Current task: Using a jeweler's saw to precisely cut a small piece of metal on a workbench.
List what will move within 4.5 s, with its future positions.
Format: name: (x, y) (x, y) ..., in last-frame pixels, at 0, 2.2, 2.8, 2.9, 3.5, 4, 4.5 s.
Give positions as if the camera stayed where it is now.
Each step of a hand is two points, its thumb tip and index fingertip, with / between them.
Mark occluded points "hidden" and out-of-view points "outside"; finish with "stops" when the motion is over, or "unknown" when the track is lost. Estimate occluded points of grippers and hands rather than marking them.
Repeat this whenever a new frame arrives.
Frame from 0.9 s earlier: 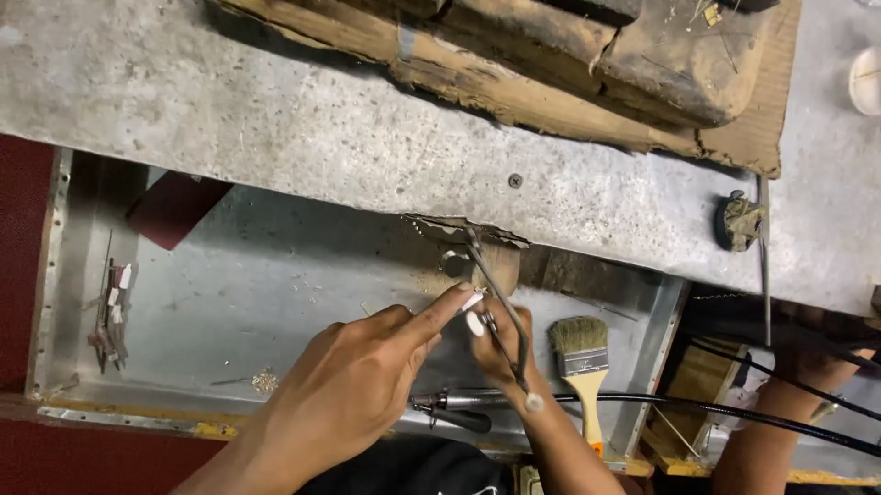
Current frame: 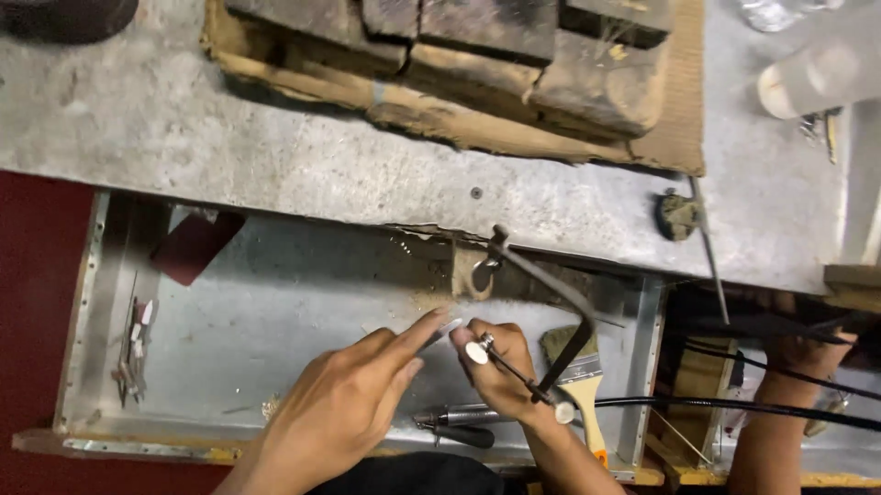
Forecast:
jeweler's saw: (551, 327) (551, 379) (547, 383) (547, 383) (547, 383) (547, 383) (554, 374)
red-handled pliers: (440, 334) (368, 335) (317, 336) (294, 313) (280, 314) stops
left hand: (414, 371)/(443, 306) (359, 361)/(368, 317) (307, 361)/(317, 317) (290, 336)/(290, 294) (399, 336)/(431, 329) (539, 430)/(549, 427) (561, 434)/(552, 436)
right hand: (455, 331)/(479, 368) (581, 465)/(492, 479) (590, 376)/(570, 372) (568, 373)/(553, 378) (426, 448)/(393, 357) (599, 453)/(582, 434) (591, 434)/(610, 455)

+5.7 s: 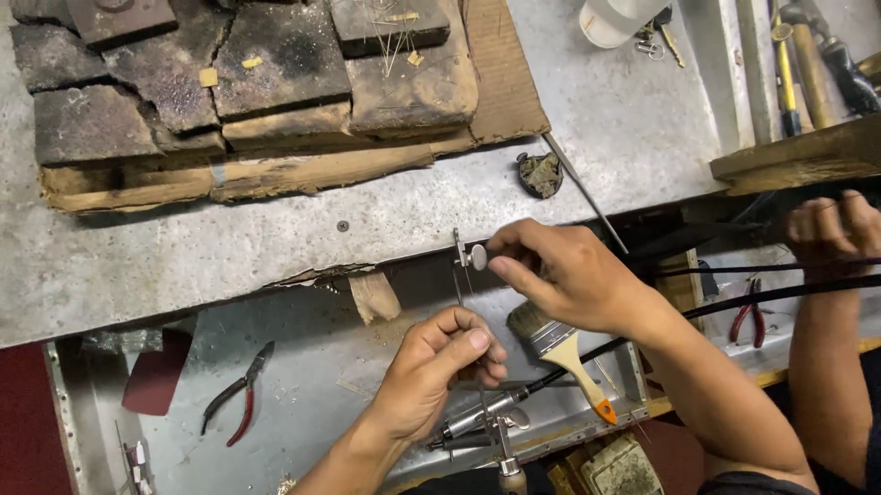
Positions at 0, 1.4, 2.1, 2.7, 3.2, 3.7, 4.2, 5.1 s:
left hand: (486, 337)/(491, 342) (462, 351)/(462, 362) (468, 371)/(473, 372) (423, 390)/(435, 424) (395, 352)/(419, 337) (436, 401)/(447, 393) (372, 361)/(381, 389) (478, 417)/(466, 421)
right hand: (496, 270)/(493, 252) (483, 315)/(470, 307) (478, 328)/(476, 335) outside (458, 327)/(460, 311) (502, 347)/(503, 325) (612, 376)/(631, 391) (455, 371)/(468, 392)

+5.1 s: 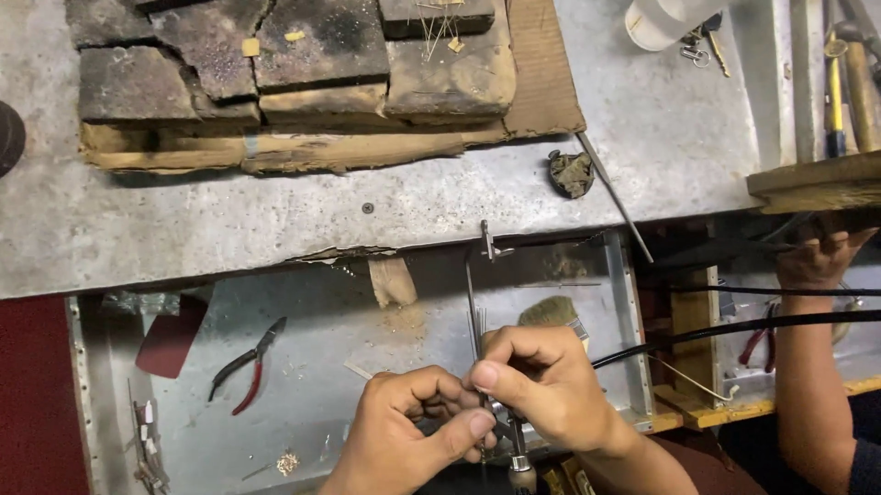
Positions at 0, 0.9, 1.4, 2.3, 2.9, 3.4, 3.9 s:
bundle of thin saw blades: (482, 364) (481, 387) (477, 398) (478, 394) (475, 388) (472, 405) (477, 385)
single thin saw blade: hidden hidden hidden (513, 340) (548, 318) (505, 318) hidden
right hand: (474, 369)/(484, 392) (481, 358)/(485, 379) (486, 353)/(488, 377) (529, 298)/(534, 326) (578, 308)/(566, 327) (568, 302)/(554, 327) (549, 299)/(538, 314)

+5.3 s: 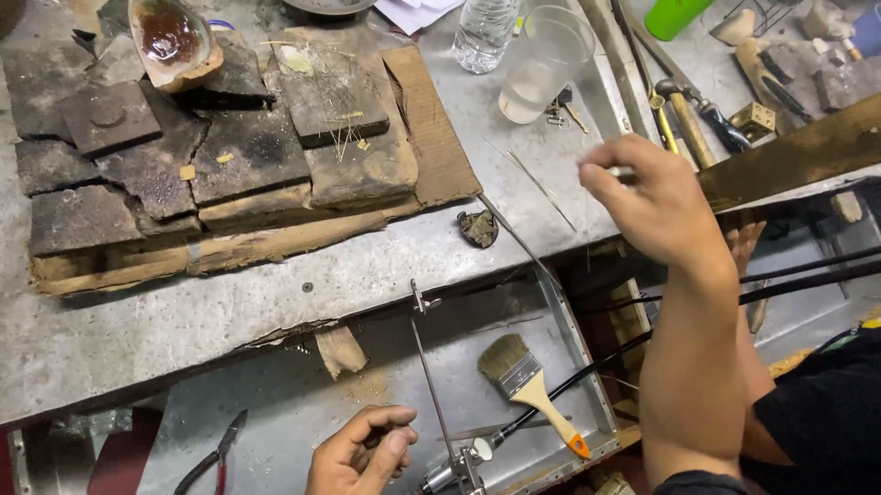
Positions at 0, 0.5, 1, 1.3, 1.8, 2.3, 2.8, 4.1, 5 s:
single thin saw blade: hidden (420, 413) (424, 430) (427, 430) (437, 424) (439, 409) (436, 446) (422, 443) (453, 437)
left hand: (402, 433)/(410, 414) (413, 434)/(423, 444) (419, 446)/(426, 472) (424, 449)/(428, 474) (429, 466)/(441, 485) (435, 469)/(443, 485) (429, 461)/(433, 480) (426, 462)/(412, 485) (459, 449)/(445, 471)
right hand: (586, 168)/(582, 169) (408, 383)/(407, 398) (426, 382)/(433, 402) (426, 394)/(431, 409) (433, 387)/(437, 402) (432, 391)/(432, 405) (436, 425)/(438, 418) (426, 425)/(423, 427) (451, 413)/(458, 428)

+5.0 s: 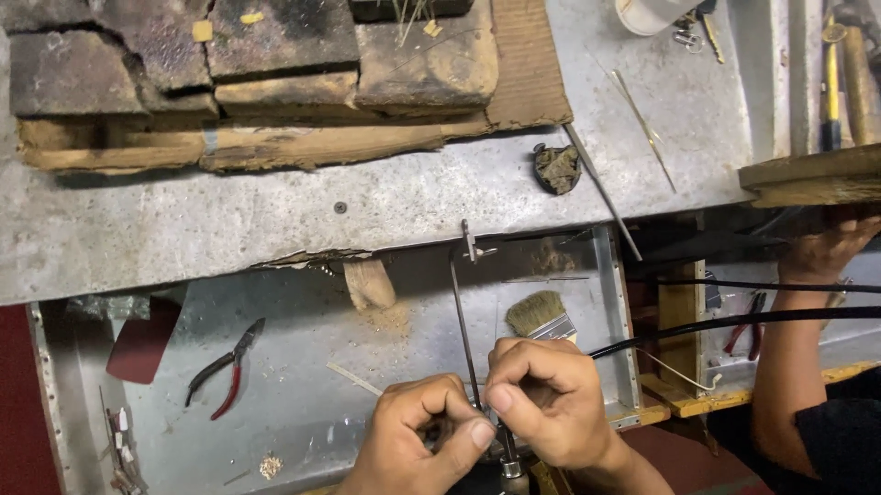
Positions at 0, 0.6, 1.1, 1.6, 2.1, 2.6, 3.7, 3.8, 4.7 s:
single thin saw blade: (485, 410) (496, 362) (481, 323) (478, 326) (478, 328) (480, 330) (490, 345) stops
left hand: (488, 422)/(468, 439) (488, 326)/(493, 338) (474, 294)/(485, 308) (469, 298)/(478, 312) (469, 291)/(482, 301) (468, 281)/(484, 294) (505, 404)/(512, 412) stops
right hand: (490, 388)/(493, 402) (512, 380)/(511, 395) (496, 249)/(483, 249) (475, 271)/(478, 247) (482, 267)/(480, 243) (500, 248)/(488, 243) (525, 435)/(525, 418) (520, 435)/(525, 418) (483, 264)/(479, 246)

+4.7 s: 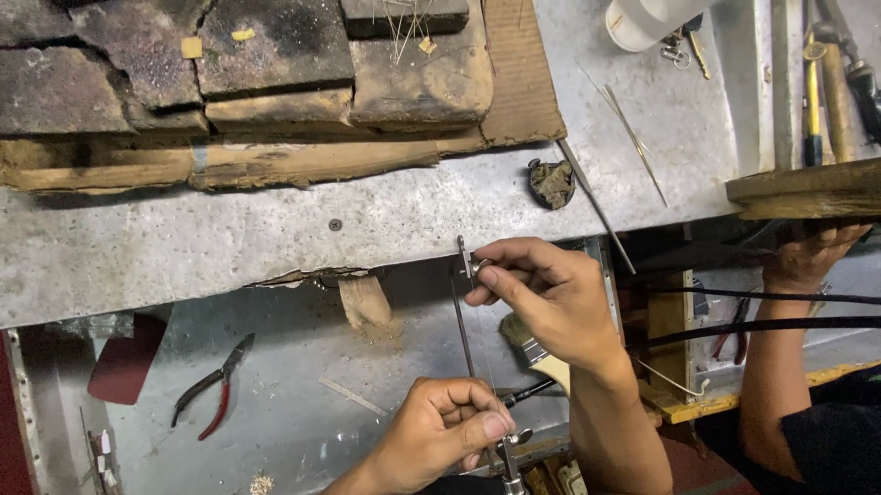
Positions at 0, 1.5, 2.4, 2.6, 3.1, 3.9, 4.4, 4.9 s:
left hand: (505, 421)/(508, 428) (506, 419)/(508, 423) (488, 417)/(510, 434) (486, 414)/(503, 436) (524, 458)/(491, 460) (523, 458)/(488, 455) (522, 459)/(486, 457) (481, 417)/(496, 417)
right hand: (482, 277)/(478, 258) (498, 259)/(496, 244) (489, 266)/(473, 298) (489, 261)/(482, 308) (488, 259)/(516, 299) (486, 255)/(509, 311) (483, 255)/(513, 300) (530, 340)/(533, 374)

